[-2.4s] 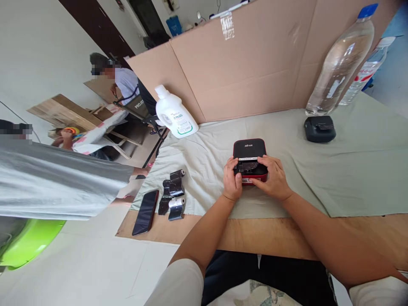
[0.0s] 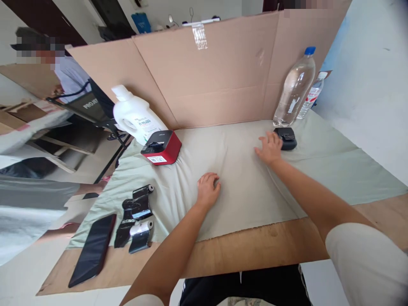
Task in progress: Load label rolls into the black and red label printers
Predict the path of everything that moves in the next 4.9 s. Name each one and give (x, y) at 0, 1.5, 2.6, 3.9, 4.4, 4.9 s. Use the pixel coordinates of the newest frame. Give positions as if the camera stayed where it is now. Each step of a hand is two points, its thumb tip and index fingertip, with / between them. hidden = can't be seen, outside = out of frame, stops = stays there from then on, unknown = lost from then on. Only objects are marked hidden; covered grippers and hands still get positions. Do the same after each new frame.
small black label printer: (286, 139) (230, 185) stops
black label roll with patterned tail: hidden hidden (233, 188) (231, 175) (157, 233) (159, 232)
left hand: (218, 183)/(219, 180) (221, 183)/(222, 170) (219, 178)/(223, 173) (236, 175)/(235, 171) (169, 223)/(172, 213) (135, 240)/(142, 230)
right hand: (255, 148)/(258, 140) (233, 186)/(237, 168) (241, 179)/(240, 170) stops

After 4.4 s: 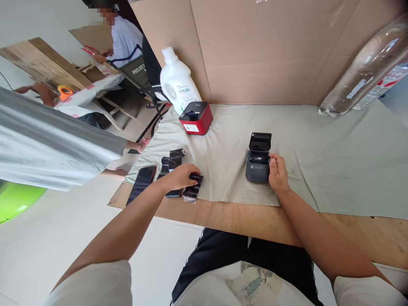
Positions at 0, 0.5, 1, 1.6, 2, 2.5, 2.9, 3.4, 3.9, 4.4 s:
white label roll with dark tail: (174, 192) (174, 186) (256, 160) (261, 159) (262, 159) (262, 158) (264, 159) hidden hidden hidden
left hand: (198, 183)/(200, 176) (171, 188)/(175, 183) (253, 161)/(253, 156) (258, 159)/(257, 154) (255, 154)/(256, 155) (256, 159)/(258, 155) (257, 156)/(261, 159) (255, 155)/(259, 149) (258, 172)/(257, 159) (244, 167)/(244, 161)
right hand: (273, 160)/(268, 155) (272, 159)/(268, 155) (262, 164)/(268, 155) (266, 167)/(263, 164) (267, 167)/(263, 166) (267, 167)/(264, 167) (265, 167)/(264, 165) (267, 170)/(264, 170) (255, 175)/(260, 158) (248, 168)/(255, 148)

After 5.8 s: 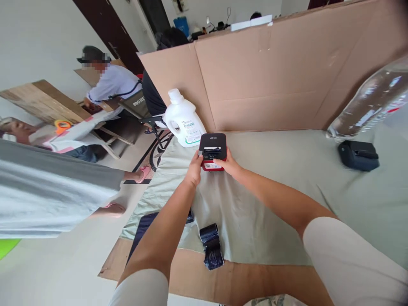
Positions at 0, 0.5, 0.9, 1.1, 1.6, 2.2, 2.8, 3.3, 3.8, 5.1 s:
red and black label printer: (213, 151) (289, 192) stops
black label roll with streaked strip: hidden hidden hidden hidden hidden (330, 205) (318, 198) (228, 232) (240, 223) (240, 223)
black label roll with pale blue label: (187, 206) (187, 206) (187, 206) (187, 206) (187, 206) (187, 206) (187, 206) (187, 206) (186, 197) (294, 191)
left hand: (204, 153)/(205, 148) (276, 206)/(264, 188) (270, 194)/(260, 178) (273, 198)/(267, 172) (275, 196)/(256, 168) (283, 186)/(287, 182) (286, 190)/(288, 178) (200, 194)/(201, 186) (184, 192)/(181, 182) (287, 186)/(286, 179)
right hand: (217, 160)/(223, 145) (296, 213)/(299, 184) (305, 207)/(301, 200) (298, 204)/(301, 200) (297, 204)/(314, 182) (322, 195)/(304, 184) (318, 193)/(301, 185) (318, 193)/(300, 185) (317, 193)/(300, 185) (304, 212)/(301, 208)

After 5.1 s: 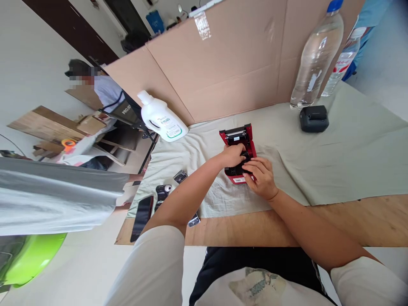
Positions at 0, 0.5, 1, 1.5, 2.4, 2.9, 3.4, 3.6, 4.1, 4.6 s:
red and black label printer: (239, 158) (240, 158) (241, 159) (240, 157) (243, 160) (198, 140) (181, 138) stops
small black label printer: (314, 119) (314, 119) (314, 119) (314, 119) (314, 119) (314, 119) (314, 119) (314, 119) (314, 119) (284, 125)
left hand: (243, 156)/(245, 151) (246, 157)/(247, 155) (227, 145)/(228, 135) (230, 171)/(231, 159) unknown
right hand: (245, 172)/(242, 168) (241, 173)/(240, 167) (239, 175)/(242, 168) (236, 176)/(246, 157) (260, 157)/(251, 156) (242, 170)/(239, 166) (239, 175)/(236, 172) (239, 177)/(236, 175) (274, 131)/(278, 123) (280, 133)/(293, 117)

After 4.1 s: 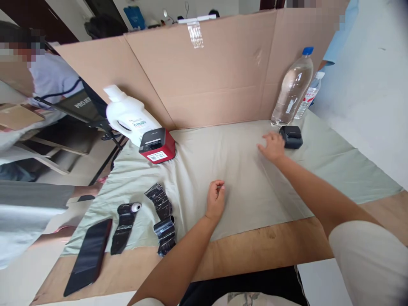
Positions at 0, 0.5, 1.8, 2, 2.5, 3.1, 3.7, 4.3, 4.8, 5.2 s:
small black label printer: (291, 137) (268, 140) (225, 182) stops
white label roll with dark tail: hidden hidden hidden hidden hidden hidden (227, 175) (192, 182) (136, 234) (139, 234)
black label roll with patterned tail: (166, 234) (166, 234) (166, 234) (166, 234) (166, 234) (166, 234) (166, 234) (166, 234) (166, 234) (182, 226)
left hand: (222, 186)/(223, 183) (226, 187)/(226, 185) (213, 179)/(214, 175) (214, 179)/(215, 174) (215, 181)/(215, 169) (213, 180)/(215, 175) (223, 178)/(225, 171) (191, 182)/(193, 178) (147, 242)/(145, 234) (183, 225)/(184, 213)
right hand: (259, 145)/(263, 138) (264, 147)/(275, 134) (228, 184)/(232, 170) (229, 183)/(233, 171) (229, 182)/(235, 170) (234, 180)/(233, 169) stops

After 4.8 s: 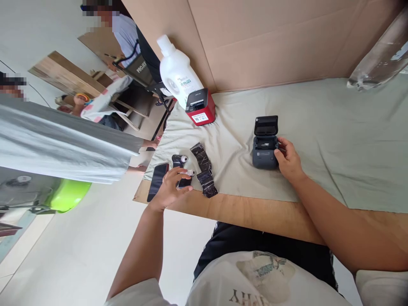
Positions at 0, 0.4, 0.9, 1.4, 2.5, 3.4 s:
small black label printer: (266, 148) (267, 148) (271, 146) (271, 145) (272, 148) (281, 129)
black label roll with patterned tail: (207, 184) (228, 178) (281, 146) (276, 146) (285, 148) hidden
left hand: (193, 185)/(191, 179) (221, 179)/(223, 170) (266, 146)/(271, 140) (265, 145)/(270, 141) (258, 149)/(264, 139) (249, 147)/(252, 145)
right hand: (275, 149)/(277, 138) (274, 150)/(276, 138) (267, 156)/(278, 135) (266, 157)/(277, 137) (259, 162)/(269, 142) (273, 144)/(279, 122)

